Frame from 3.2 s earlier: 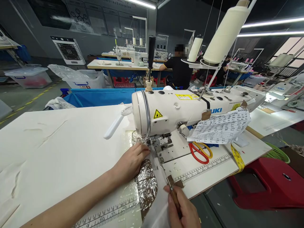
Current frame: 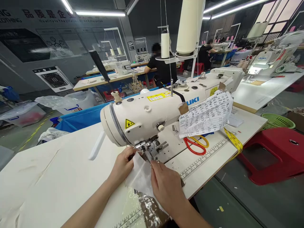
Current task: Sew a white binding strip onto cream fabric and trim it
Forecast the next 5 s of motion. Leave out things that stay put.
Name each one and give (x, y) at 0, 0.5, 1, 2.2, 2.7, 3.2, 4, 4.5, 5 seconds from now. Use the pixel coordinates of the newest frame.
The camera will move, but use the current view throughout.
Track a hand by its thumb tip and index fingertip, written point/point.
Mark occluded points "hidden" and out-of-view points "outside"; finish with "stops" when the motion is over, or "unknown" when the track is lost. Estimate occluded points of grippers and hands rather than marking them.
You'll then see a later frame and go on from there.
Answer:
wooden-handled awl: hidden hidden hidden hidden hidden hidden (158, 184) (153, 179) (149, 178)
sheer cream fabric piece: (142, 177) (141, 176) (142, 177) (142, 168) (146, 177) (151, 188) (152, 196) (153, 194) (151, 186)
left hand: (139, 154)/(141, 155) (139, 154)/(140, 156) (141, 154)/(141, 153) (131, 158)/(144, 155) unknown

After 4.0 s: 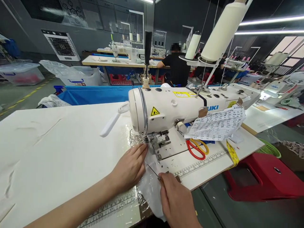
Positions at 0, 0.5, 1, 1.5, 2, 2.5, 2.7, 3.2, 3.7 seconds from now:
wooden-handled awl: (157, 175) (152, 170) (149, 168) (147, 163) (152, 172) (177, 177) stops
sheer cream fabric piece: (150, 185) (151, 183) (150, 176) (146, 168) (149, 164) (141, 145) (139, 144) (136, 140) (132, 134)
left hand: (143, 161)/(149, 148) (145, 163)/(150, 150) (146, 165)/(152, 153) (143, 156)/(148, 147) (148, 163)/(151, 152) (148, 164)/(151, 153) (146, 165)/(151, 153) (148, 167)/(152, 153) (146, 163)/(150, 149)
right hand: (167, 185)/(157, 178) (162, 182)/(155, 176) (158, 179)/(152, 174) (154, 173)/(149, 169) (159, 179)/(151, 177) (172, 174)/(166, 176) (171, 174)/(166, 176) (170, 174)/(167, 175) (171, 175)/(170, 169)

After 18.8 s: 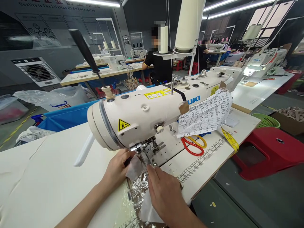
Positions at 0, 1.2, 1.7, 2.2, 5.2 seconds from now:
sheer cream fabric piece: (145, 190) hidden hidden (147, 187) (154, 222)

